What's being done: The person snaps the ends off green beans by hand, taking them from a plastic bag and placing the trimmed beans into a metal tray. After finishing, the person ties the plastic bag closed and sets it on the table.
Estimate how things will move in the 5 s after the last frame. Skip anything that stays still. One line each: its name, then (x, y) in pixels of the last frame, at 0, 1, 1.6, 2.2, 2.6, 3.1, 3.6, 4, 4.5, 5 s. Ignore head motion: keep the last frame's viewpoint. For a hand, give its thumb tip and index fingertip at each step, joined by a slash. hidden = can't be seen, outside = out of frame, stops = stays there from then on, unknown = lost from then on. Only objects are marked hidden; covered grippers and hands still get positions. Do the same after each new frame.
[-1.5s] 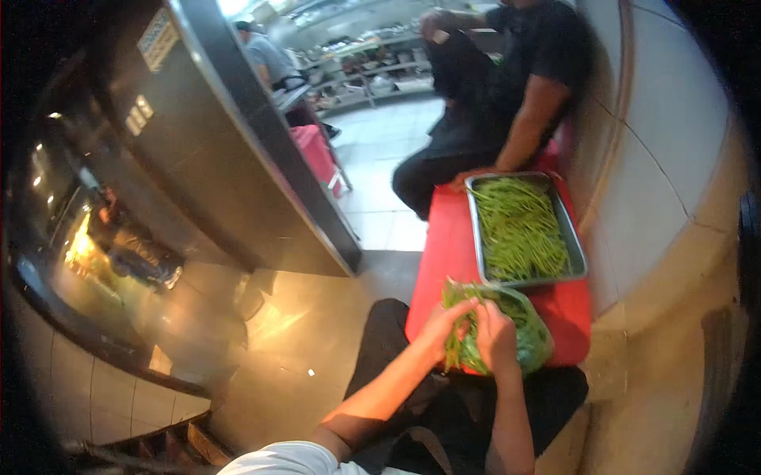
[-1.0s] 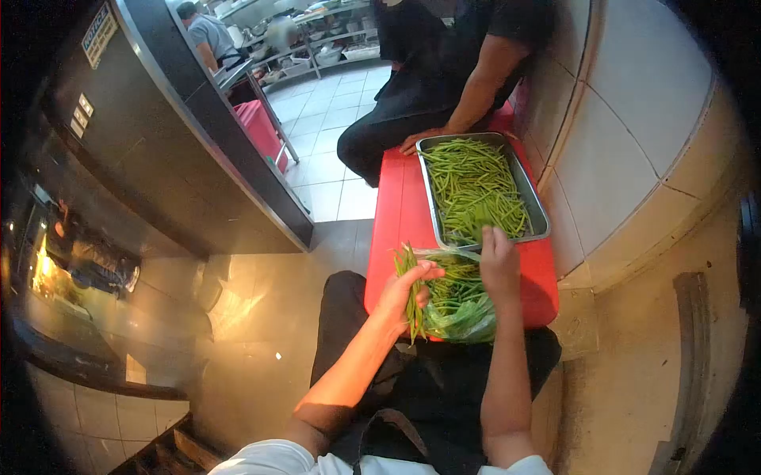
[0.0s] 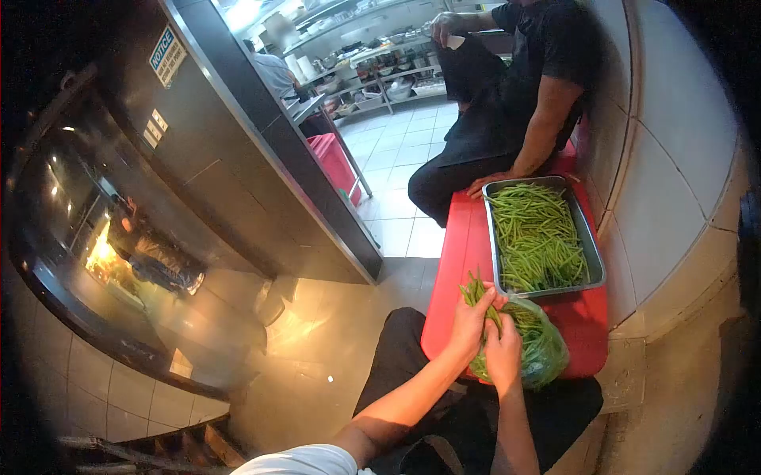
bunch of green beans: (483, 304) (500, 327) (498, 334) (496, 336) (495, 335) (493, 334) (492, 328) (493, 329) (482, 315) (500, 333)
left hand: (491, 289)/(491, 284) (517, 328)/(520, 325) (512, 331)/(519, 324) (511, 335)/(519, 325) (509, 326)/(518, 325) (509, 329)/(514, 322) (507, 324)/(512, 319) (509, 328)/(513, 322) (499, 315)/(503, 312) (515, 333)/(517, 325)
right hand: (492, 320)/(493, 315) (525, 312)/(526, 300) (516, 321)/(510, 318) (514, 323)/(511, 322) (518, 317)/(515, 317) (520, 313)/(516, 315) (515, 317)/(508, 318) (523, 313)/(516, 312) (529, 311)/(523, 310) (522, 312)/(516, 309)

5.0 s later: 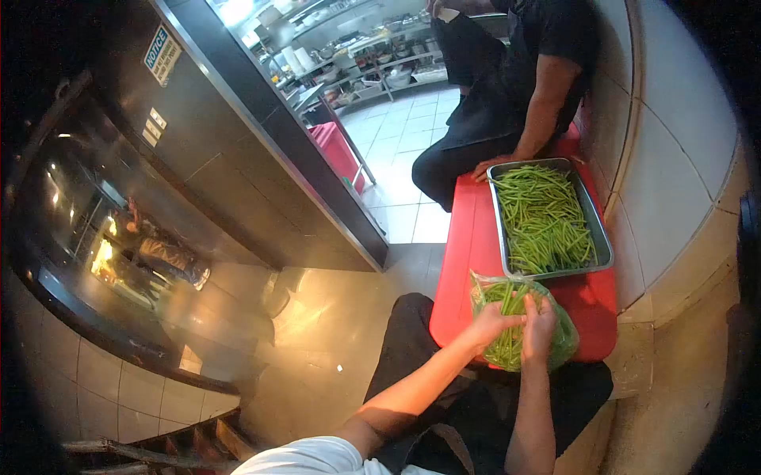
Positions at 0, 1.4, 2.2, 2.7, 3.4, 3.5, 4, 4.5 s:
bunch of green beans: (509, 316) (500, 309) (496, 310) (495, 311) (494, 310) (490, 312) (492, 311) (473, 302)
left hand: (524, 316)/(526, 308) (513, 312)/(514, 310) (510, 313)/(513, 311) (508, 315)/(511, 313) (508, 314)/(509, 313) (507, 313)/(509, 310) (508, 315)/(509, 315) (488, 303)/(489, 304)
right hand: (531, 294)/(525, 292) (537, 301)/(531, 305) (534, 301)/(527, 307) (532, 300)/(531, 296) (530, 303)/(526, 303) (529, 305)/(525, 305) (536, 302)/(531, 304) (523, 300)/(522, 297)

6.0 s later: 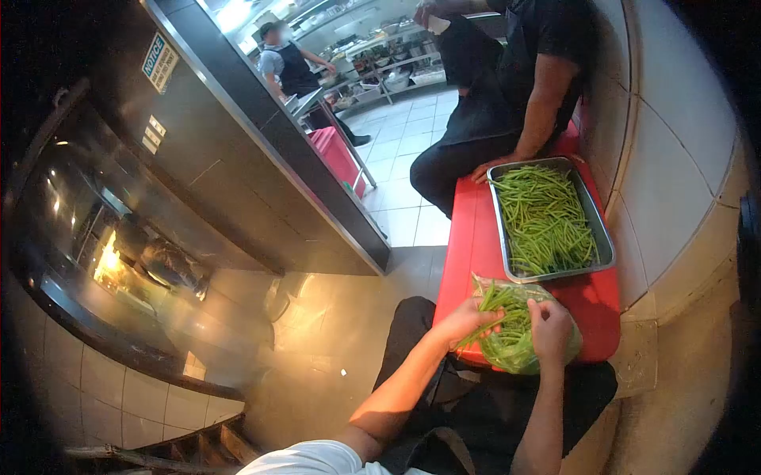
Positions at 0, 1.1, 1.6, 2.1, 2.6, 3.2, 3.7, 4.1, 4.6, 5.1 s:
left hand: (502, 313)/(503, 314) (509, 322)/(511, 318) (495, 304)/(500, 302) (511, 305)/(516, 300) (514, 314)/(521, 295) (509, 310)/(513, 305) (508, 303)/(515, 301) (505, 302)/(512, 300) (493, 302)/(500, 297) (519, 317)/(512, 319)
right hand: (533, 306)/(537, 313) (532, 311)/(521, 309) (528, 298)/(522, 304) (516, 299)/(508, 304) (518, 303)/(505, 309) (514, 300)/(503, 302) (519, 297)/(507, 300) (522, 300)/(507, 300) (527, 297)/(513, 296) (523, 298)/(513, 290)

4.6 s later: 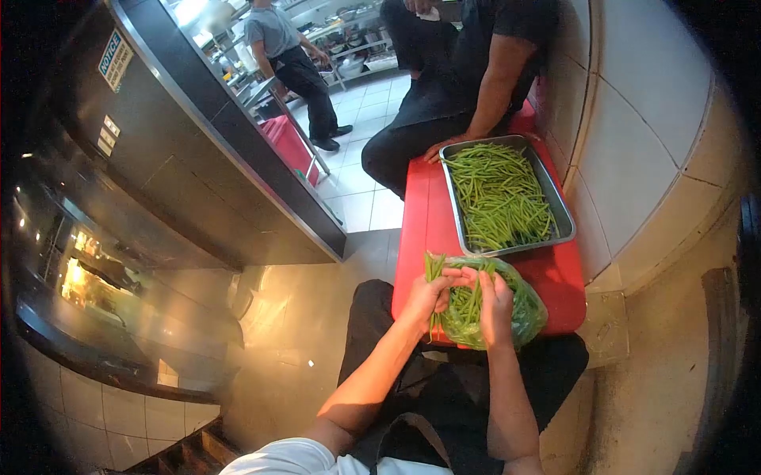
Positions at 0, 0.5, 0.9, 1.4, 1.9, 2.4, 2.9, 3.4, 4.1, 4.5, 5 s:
bunch of green beans: (435, 283) (460, 290) (463, 290) (429, 267) (428, 268) (440, 273) (436, 276) (436, 277) (428, 270) (440, 275) (440, 275)
left hand: (451, 279)/(458, 274) (479, 292)/(471, 295) (479, 300)/(473, 302) (445, 262)/(448, 264) (440, 259)/(445, 258) (449, 262)/(460, 268) (453, 269)/(458, 271) (442, 268)/(451, 270) (440, 264)/(446, 264) (453, 268)/(461, 266) (456, 272)/(459, 268)
right hand: (485, 272)/(471, 272) (481, 273)/(470, 266) (489, 273)/(477, 258) (470, 282)/(466, 286) (462, 285)/(458, 288) (469, 290)/(466, 295) (464, 292)/(463, 294) (472, 295)/(468, 297) (466, 288)/(472, 284) (461, 291)/(462, 285) (462, 291)/(463, 286)

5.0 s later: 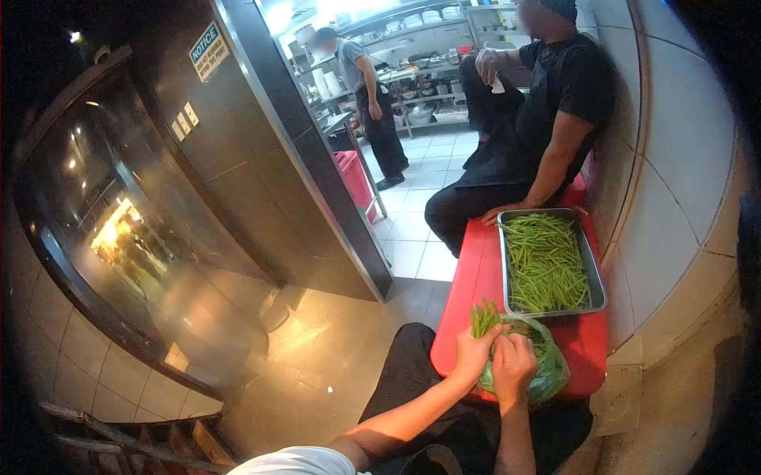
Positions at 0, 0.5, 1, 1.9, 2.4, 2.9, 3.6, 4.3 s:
bunch of green beans: (485, 325) (477, 323) (473, 324) (482, 331) (486, 334) (467, 319) (457, 315) (462, 322)
left hand: (499, 325)/(502, 322) (489, 318)/(493, 319) (478, 311)/(492, 314) (495, 331)/(501, 335) (495, 328)/(500, 330) (477, 311)/(483, 314) (471, 307)/(475, 311) (465, 311)/(473, 310)

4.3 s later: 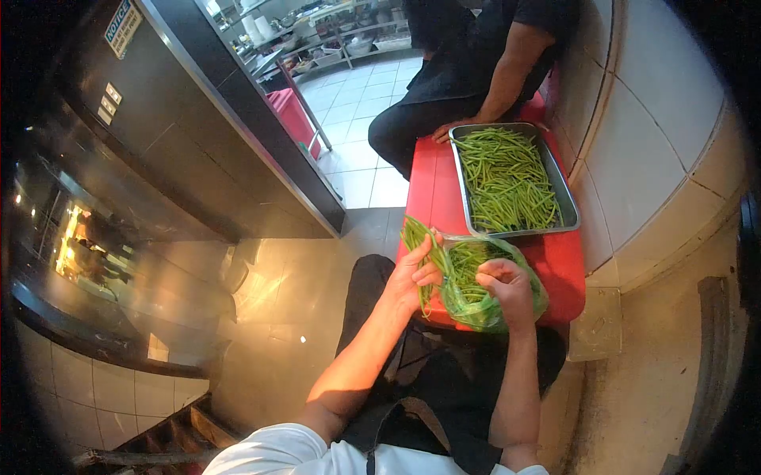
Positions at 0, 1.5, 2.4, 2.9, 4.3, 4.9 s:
bunch of green beans: (421, 249) (435, 249) (456, 277) (431, 247) (444, 263) (446, 262)
left hand: (423, 237)/(432, 234) (446, 241)/(452, 241) (468, 275)/(471, 263) (439, 237)/(453, 237) (457, 267)/(463, 266) (458, 270)/(466, 268)
right hand: (481, 278)/(480, 275) (462, 270)/(458, 277) (465, 271)/(470, 273) (487, 274)/(494, 279) (455, 280)/(453, 288) (458, 284)/(457, 297)

